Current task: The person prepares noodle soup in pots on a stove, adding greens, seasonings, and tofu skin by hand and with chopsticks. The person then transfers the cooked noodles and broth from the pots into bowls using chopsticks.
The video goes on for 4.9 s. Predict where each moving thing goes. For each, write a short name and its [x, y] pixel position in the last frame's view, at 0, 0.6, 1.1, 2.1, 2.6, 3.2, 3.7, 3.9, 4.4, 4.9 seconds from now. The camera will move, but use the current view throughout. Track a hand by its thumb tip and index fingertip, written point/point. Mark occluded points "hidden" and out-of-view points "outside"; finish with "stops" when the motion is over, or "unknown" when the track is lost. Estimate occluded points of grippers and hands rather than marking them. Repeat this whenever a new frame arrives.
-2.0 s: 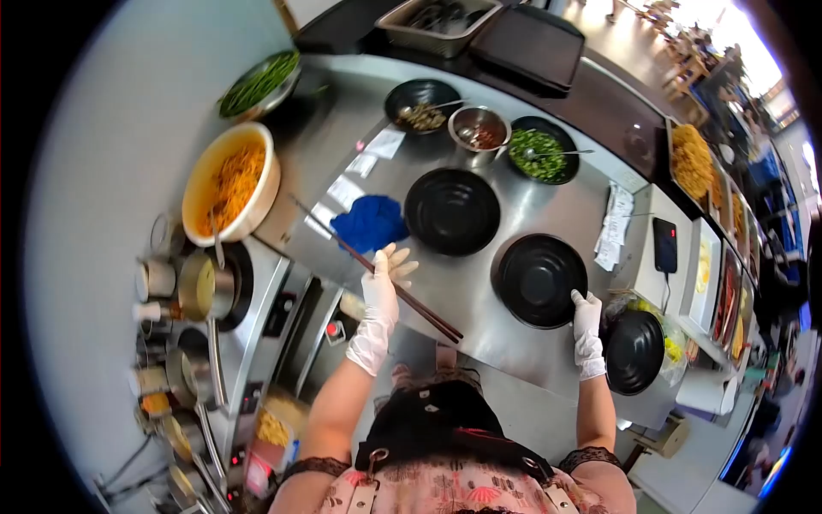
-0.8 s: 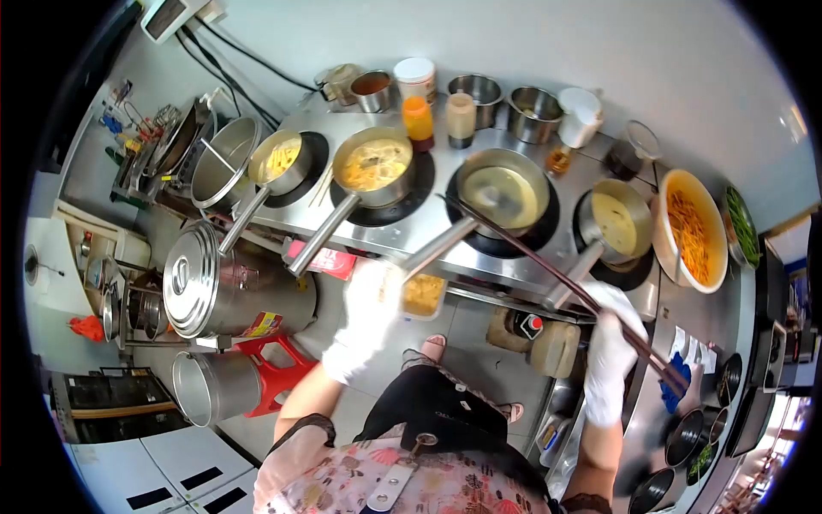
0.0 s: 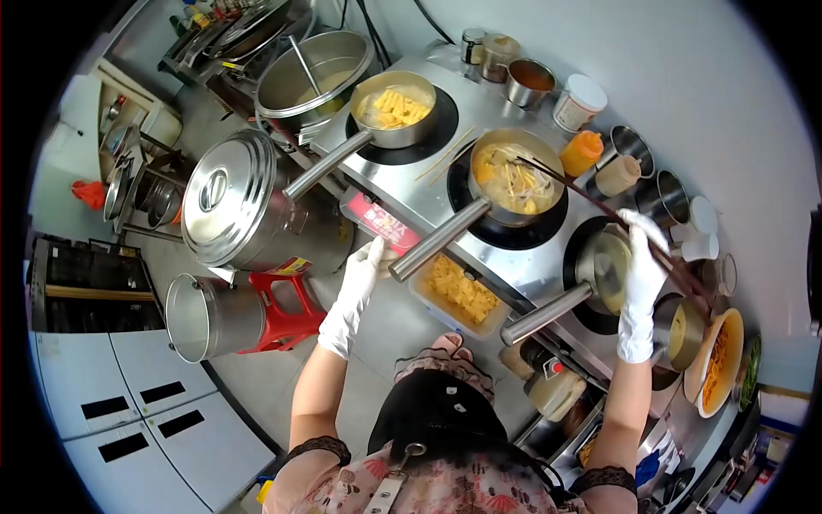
long dark wooden chopsticks: [625, 226] [412, 110] [414, 103] [624, 407] [677, 411] [692, 421] [688, 381] [544, 265] [370, 35] [316, 64]
small metal seasoning spoon: hidden hidden hidden hidden hidden hidden hidden hidden [543, 88] [530, 74]
left hand: [384, 242]/[390, 246] [276, 173]/[266, 159] [277, 147]/[277, 136] [641, 378]/[639, 355] [707, 394]/[702, 394] [722, 408]/[716, 408] [708, 356]/[703, 371] [550, 218]/[564, 248] [386, 53]/[393, 61] [329, 72]/[338, 84]
right hand: [631, 228]/[626, 219] [395, 109]/[397, 104] [409, 108]/[411, 101] [633, 406]/[629, 393] [650, 468]/[662, 462] [646, 462]/[657, 455] [679, 457]/[685, 452] [699, 403]/[705, 391] [554, 80]/[551, 85] [535, 68]/[537, 69]

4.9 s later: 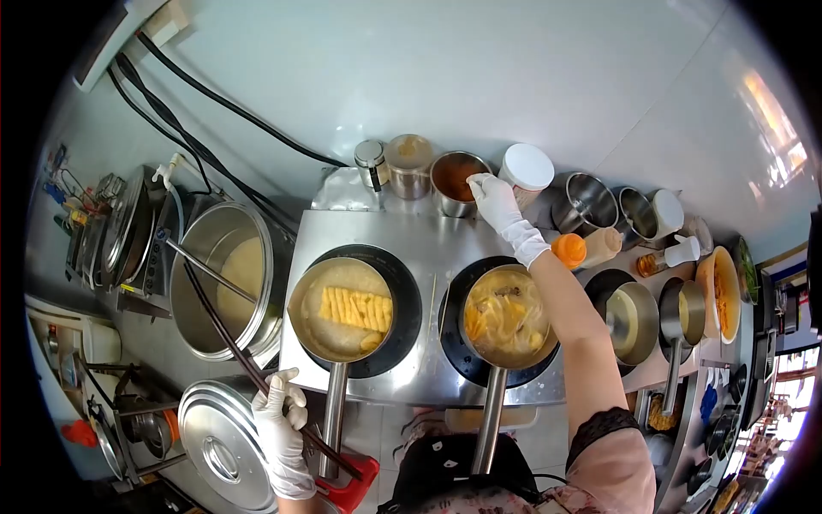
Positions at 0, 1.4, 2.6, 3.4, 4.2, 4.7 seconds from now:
long dark wooden chopsticks: [250, 369] [239, 410] [291, 414] [265, 423] [321, 380] [261, 412]
beige squeeze bottle: [600, 245] [600, 245] [623, 250] [417, 303] [498, 218] [498, 218]
orange squeeze bottle: [566, 251] [566, 251] [566, 251] [566, 251] [561, 255] [448, 287]
small metal seasoning spoon: [467, 188] [340, 342] [488, 207] hidden hidden hidden
left hand: [276, 375]/[294, 375] [248, 403]/[267, 396] [306, 407]/[328, 398] [267, 408]/[287, 405] [336, 372]/[358, 366] [271, 402]/[292, 396]
right hand: [473, 179]/[472, 176] [379, 370]/[365, 364] [603, 261]/[633, 236] [423, 327]/[413, 283] [550, 274]/[581, 254] [448, 289]/[420, 269]

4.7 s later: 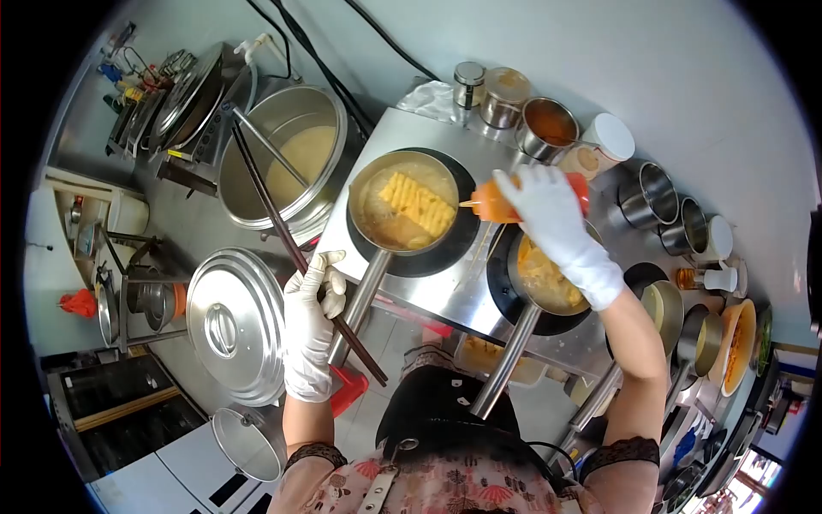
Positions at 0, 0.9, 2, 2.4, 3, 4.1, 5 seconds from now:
long dark wooden chopsticks: [301, 263] [266, 264] [523, 339] [459, 304] [501, 276] hidden [704, 333]
orange squeeze bottle: [527, 199] [512, 169] [634, 223] stops
left hand: [316, 254]/[340, 255] [277, 258]/[303, 260] [480, 293]/[519, 304] [379, 390]/[395, 391] [379, 390]/[389, 395] [477, 315]/[470, 316] [491, 416]/[491, 410]
right hand: [525, 202]/[508, 173] [504, 167]/[493, 146] [529, 359]/[528, 350] [442, 298]/[441, 289] [491, 268]/[486, 261] [654, 373]/[645, 355] [718, 360]/[722, 331]

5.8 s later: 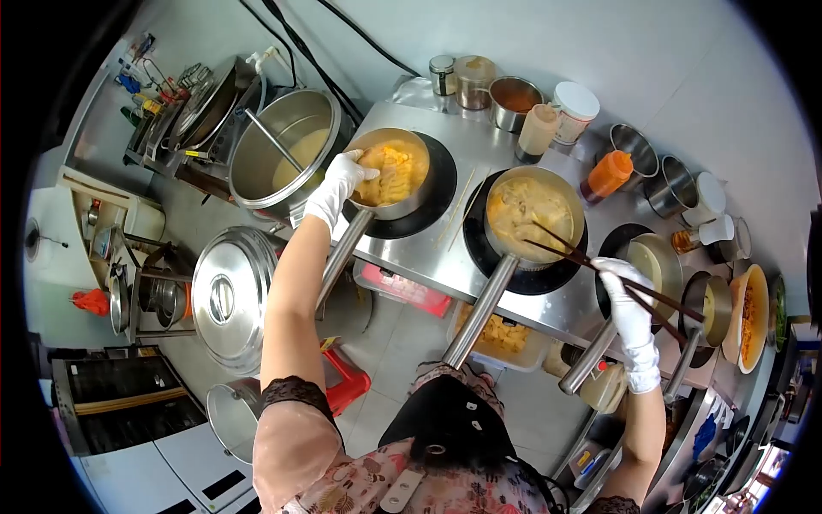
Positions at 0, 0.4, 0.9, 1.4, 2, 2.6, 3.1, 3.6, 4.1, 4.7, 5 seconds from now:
long dark wooden chopsticks: [613, 275] [678, 315] hidden [787, 361] [791, 371] [784, 375] [781, 354] [767, 297] [506, 187] [426, 197] [408, 195]
handful of leafy greens: hidden hidden hidden hidden [795, 313] [809, 309] [792, 229] [389, 163] [368, 177] stops
left hand: [373, 167]/[363, 157] [378, 118]/[376, 119] [748, 263]/[743, 245] [787, 351]/[789, 344] [793, 310]/[796, 296] unknown
right hand: [606, 273]/[603, 265] [689, 311]/[676, 304] unknown

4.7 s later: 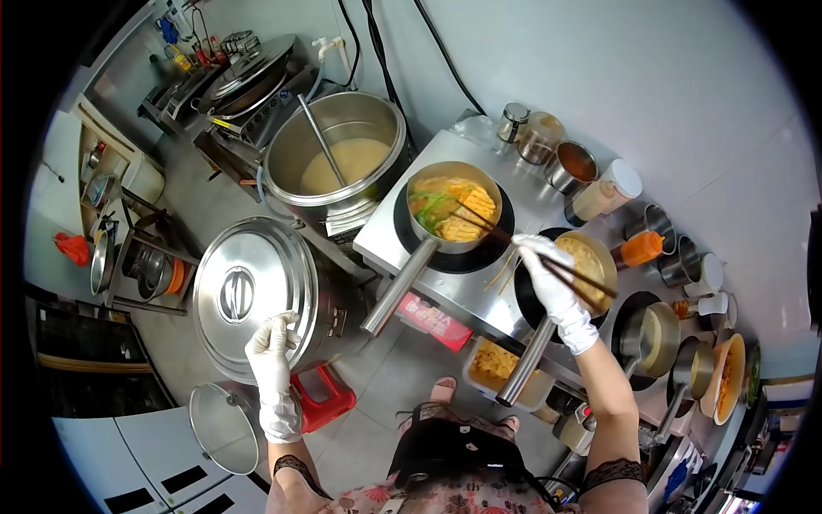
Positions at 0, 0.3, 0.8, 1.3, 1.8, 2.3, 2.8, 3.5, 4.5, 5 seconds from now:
long dark wooden chopsticks: [529, 251] [511, 245] [519, 225] [516, 235] [534, 256] [507, 245] [657, 329] [667, 385] [716, 468] [717, 470]
left hand: [279, 319]/[290, 318] [283, 321]/[294, 319] [286, 337]/[296, 336] [292, 335]/[303, 334] [300, 331]/[310, 330] [311, 330]/[324, 331] [385, 333]/[391, 333] [541, 382]/[537, 374] [678, 488]/[685, 483] [680, 479]/[687, 471]
right hand: [523, 250]/[520, 244] [500, 244]/[497, 237] [503, 220]/[500, 211] [506, 234]/[503, 230] [516, 252]/[515, 245] [488, 237]/[484, 230] [647, 317]/[644, 305] [669, 377]/[663, 370] [710, 477]/[714, 469] [713, 475]/[715, 469]

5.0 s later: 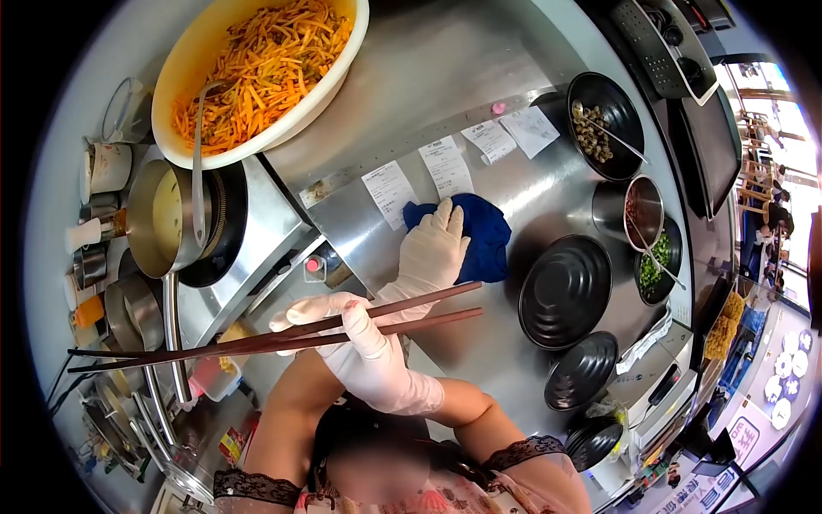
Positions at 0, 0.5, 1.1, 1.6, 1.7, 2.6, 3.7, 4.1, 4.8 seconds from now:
long dark wooden chopsticks: [276, 339] [271, 354] [205, 420] [203, 433] [205, 436] [127, 425] [125, 469] [125, 463] [121, 463]
beige squeeze bottle: [86, 333] [86, 333] [86, 333] [86, 333] [86, 333] [86, 333] [87, 365] [92, 366] [68, 352]
left hand: [463, 241]/[458, 210] [463, 243]/[458, 210] [361, 339]/[362, 324] [292, 398]/[291, 390] [295, 397]/[295, 388] [141, 462]/[143, 446] [123, 466]/[124, 466] stops
right hand: [358, 311]/[301, 314] [349, 323]/[291, 326] [227, 400]/[200, 403] [210, 418]/[191, 416] [215, 418]/[194, 416] [120, 419]/[120, 422] [94, 369]/[89, 368] [100, 365]/[91, 362] [75, 360]/[72, 348]

